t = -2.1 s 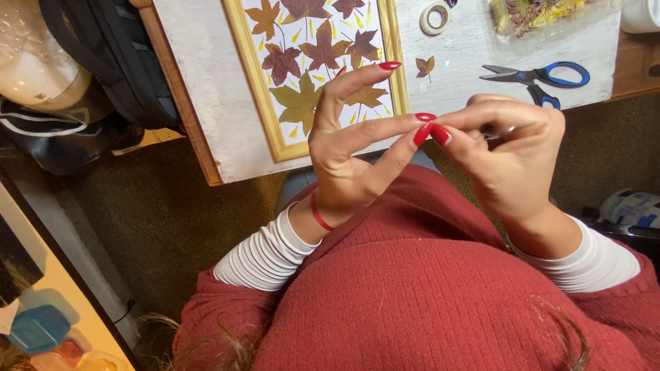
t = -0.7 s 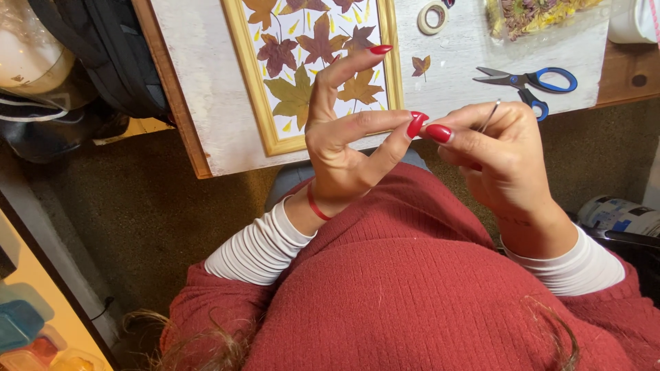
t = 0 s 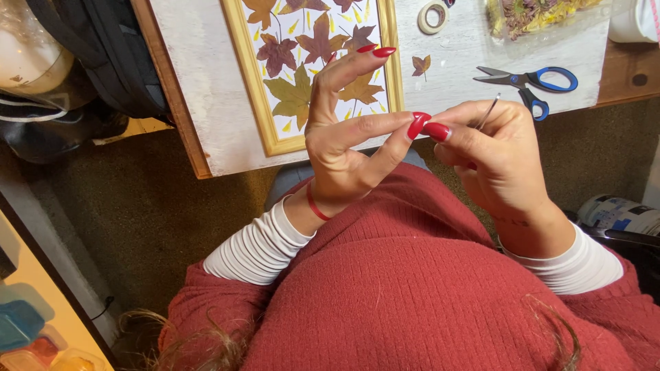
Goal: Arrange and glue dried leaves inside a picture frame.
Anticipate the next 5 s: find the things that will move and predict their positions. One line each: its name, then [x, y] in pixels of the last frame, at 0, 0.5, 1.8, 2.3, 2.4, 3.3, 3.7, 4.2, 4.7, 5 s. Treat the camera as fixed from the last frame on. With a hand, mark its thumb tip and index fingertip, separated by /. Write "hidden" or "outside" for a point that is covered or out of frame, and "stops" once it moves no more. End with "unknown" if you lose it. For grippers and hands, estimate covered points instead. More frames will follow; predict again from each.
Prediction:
metal tweezers: [486, 117] [480, 116] [489, 116] [483, 113] [485, 118] [457, 146] [552, 120] [549, 149] [509, 196] [502, 189]
small piece of double-sided tape: [425, 126] [422, 117] [427, 123] [424, 117] [424, 119] [415, 124] [406, 114] [407, 129] [409, 133] [411, 134]
left hand: [408, 129]/[413, 117] [405, 127]/[414, 109] [408, 135]/[418, 116] [407, 130]/[414, 118] [407, 130]/[412, 120] [400, 129]/[403, 125] [392, 119]/[397, 120] [389, 136]/[395, 141] [394, 140]/[397, 142] [395, 143]/[400, 142]
right hand: [444, 130]/[432, 127] [436, 124]/[431, 123] [446, 127]/[439, 127] [443, 122]/[437, 132] [443, 126]/[434, 124] [419, 134]/[418, 131] [556, 114]/[489, 124] [485, 145]/[517, 115] [433, 157]/[471, 150] [434, 136]/[468, 145]

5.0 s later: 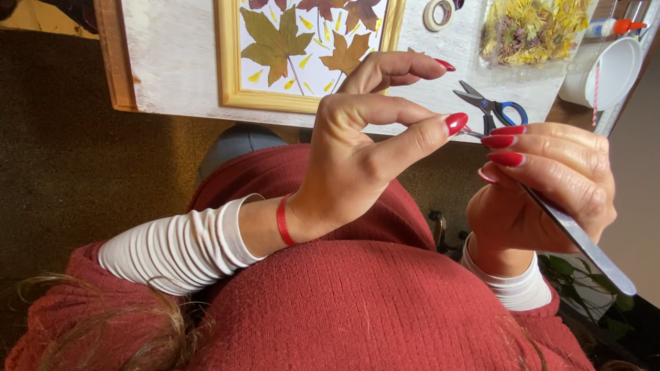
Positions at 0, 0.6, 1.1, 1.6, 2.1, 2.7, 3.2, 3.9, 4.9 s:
metal tweezers: [552, 211] [569, 180] [560, 187] [543, 213] [546, 178] [565, 193] [539, 160] [522, 154] [476, 87]
small piece of double-sided tape: [464, 130] [460, 133] [457, 134] [447, 126] [449, 127] [450, 121] [470, 119] [465, 116] [393, 63]
left hand: [443, 135]/[444, 136] [441, 136]/[442, 137] [435, 136]/[439, 142] [423, 125]/[434, 132] [426, 124]/[436, 133] [426, 118]/[438, 128] [445, 125]/[449, 118] [443, 125]/[447, 122] [376, 77]/[388, 63]
right hand: [487, 138]/[523, 157] [506, 170]/[537, 152] [495, 156]/[527, 146] [466, 171]/[496, 160] [479, 143]/[508, 139] [489, 168]/[522, 154] [476, 120]/[497, 121] [471, 101]/[493, 118] [459, 98]/[463, 96]

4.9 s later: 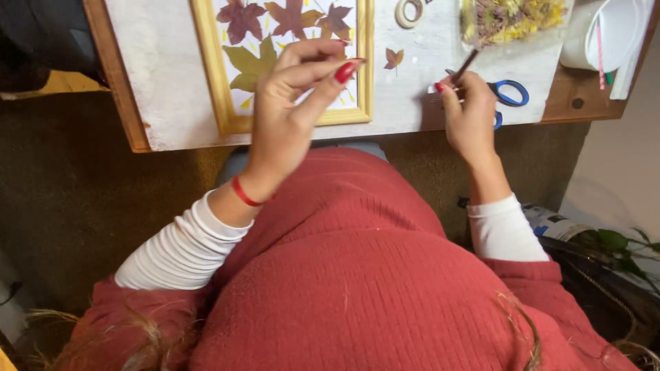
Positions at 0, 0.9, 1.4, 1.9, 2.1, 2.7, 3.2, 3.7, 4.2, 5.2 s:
metal tweezers: [462, 70] [446, 74] [440, 85] [435, 92] [430, 91] [377, 65] [353, 59] [349, 53] [348, 55] [343, 59]
small piece of double-sided tape: [358, 63] [377, 106] [366, 117] [362, 117] [361, 119] hidden hidden hidden hidden hidden
left hand: [343, 79]/[354, 63] [317, 101]/[362, 112] [309, 109]/[353, 100] [302, 108]/[355, 113] [287, 97]/[343, 94] [285, 133]/[276, 135] [314, 141]/[306, 110] [318, 139]/[305, 102] [321, 136]/[303, 98] [323, 139]/[304, 91]
right hand: [446, 84]/[450, 81] [419, 83]/[430, 67] [398, 97]/[411, 89] [401, 98]/[405, 104] [392, 102]/[399, 104] [355, 79]/[371, 63] [337, 73]/[348, 57] [330, 70]/[341, 55] [327, 72]/[339, 55] [324, 72]/[335, 61]

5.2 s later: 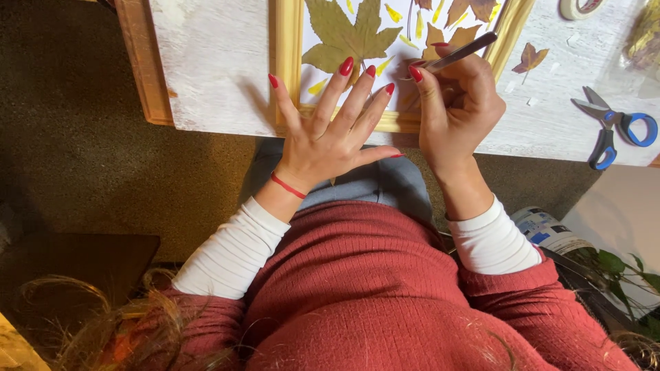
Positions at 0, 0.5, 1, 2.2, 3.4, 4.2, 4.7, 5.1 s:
metal tweezers: [452, 58] [458, 78] [436, 100] [585, 25] [478, 50] [473, 52] [471, 54] [469, 57]
small purple-brown dried leaf: [530, 59] [530, 59] [530, 59] [519, 49] [397, 79] stops
left hand: [388, 154]/[381, 89] [392, 151]/[381, 90] [391, 153]/[375, 106] [471, 159]/[473, 89] [375, 146]/[366, 101] [384, 146]/[372, 99] [388, 150]/[383, 87] [389, 152]/[384, 87]
right hand: [418, 69]/[439, 57] [433, 75]/[449, 66] [426, 107]/[425, 97] [579, 33]/[593, 34] [451, 64]/[469, 43] [444, 65]/[462, 48] [441, 67]/[458, 52] [442, 68]/[459, 53]

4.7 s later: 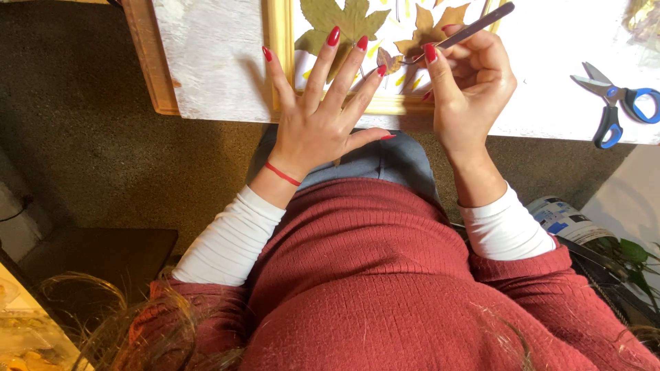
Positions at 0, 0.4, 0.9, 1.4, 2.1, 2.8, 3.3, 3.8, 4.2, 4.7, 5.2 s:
metal tweezers: [462, 34] [460, 37] [461, 38] [460, 38] [434, 119] [397, 105] [398, 102] [421, 125] [423, 131] [454, 57] [434, 54]
left hand: [384, 134]/[377, 71] [386, 135]/[378, 70] [387, 134]/[378, 71] [386, 134]/[377, 71] [359, 142]/[351, 84] [352, 139]/[341, 81] [356, 136]/[341, 80] [354, 148]/[349, 97] [355, 144]/[349, 93] [364, 146]/[361, 98] [363, 149]/[361, 100]
right hand: [432, 49]/[449, 33] [434, 50]/[450, 34] [433, 50]/[450, 35] [431, 51]/[447, 35] [433, 116]/[432, 85] [401, 111]/[397, 79] [400, 107]/[400, 83] [427, 122]/[425, 102] [420, 128]/[416, 111] [436, 59]/[449, 45] [413, 63]/[437, 34]

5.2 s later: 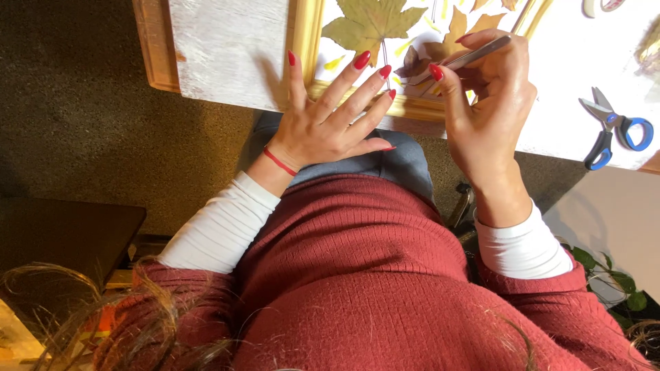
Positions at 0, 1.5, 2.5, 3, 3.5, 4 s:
metal tweezers: [464, 60] [463, 62] [500, 111] [624, 4] outside [471, 196]
roll of white tape: [602, 5] [602, 5] [602, 5] [602, 5] outside [448, 218]
left hand: [374, 148]/[378, 98] [385, 151]/[382, 87] [400, 153]/[395, 67] [347, 177]/[354, 158] [352, 122]/[362, 101] [425, 226]/[455, 191]
right hand: [440, 66]/[471, 39] [436, 69]/[466, 58] [502, 106]/[492, 110] [606, 27]/outside outside [447, 219]/[458, 195]

